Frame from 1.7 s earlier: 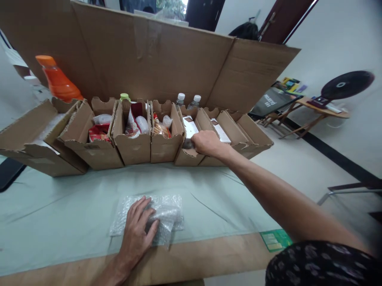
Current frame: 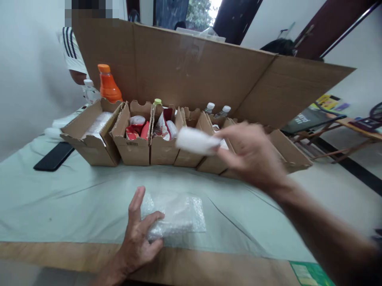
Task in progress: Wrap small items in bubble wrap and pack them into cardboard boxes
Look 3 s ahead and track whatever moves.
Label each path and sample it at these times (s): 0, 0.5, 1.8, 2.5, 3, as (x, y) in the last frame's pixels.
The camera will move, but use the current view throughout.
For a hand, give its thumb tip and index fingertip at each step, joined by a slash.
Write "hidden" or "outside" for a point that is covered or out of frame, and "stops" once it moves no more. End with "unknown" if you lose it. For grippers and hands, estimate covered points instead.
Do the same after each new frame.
crumpled bubble wrap bunch: (169, 218) (163, 212) (150, 208) (110, 235) (6, 166)
small bubble wrap roll: (137, 120) (137, 120) (137, 111) hidden hidden
left hand: (152, 231)/(161, 217) (148, 224)/(152, 193) (139, 227)/(143, 205) (102, 258)/(104, 232) (12, 173)/outside
right hand: (213, 147)/(207, 146) (173, 127)/(174, 125) (140, 100)/(140, 102) (128, 214)/(129, 220) (127, 205)/(127, 200)

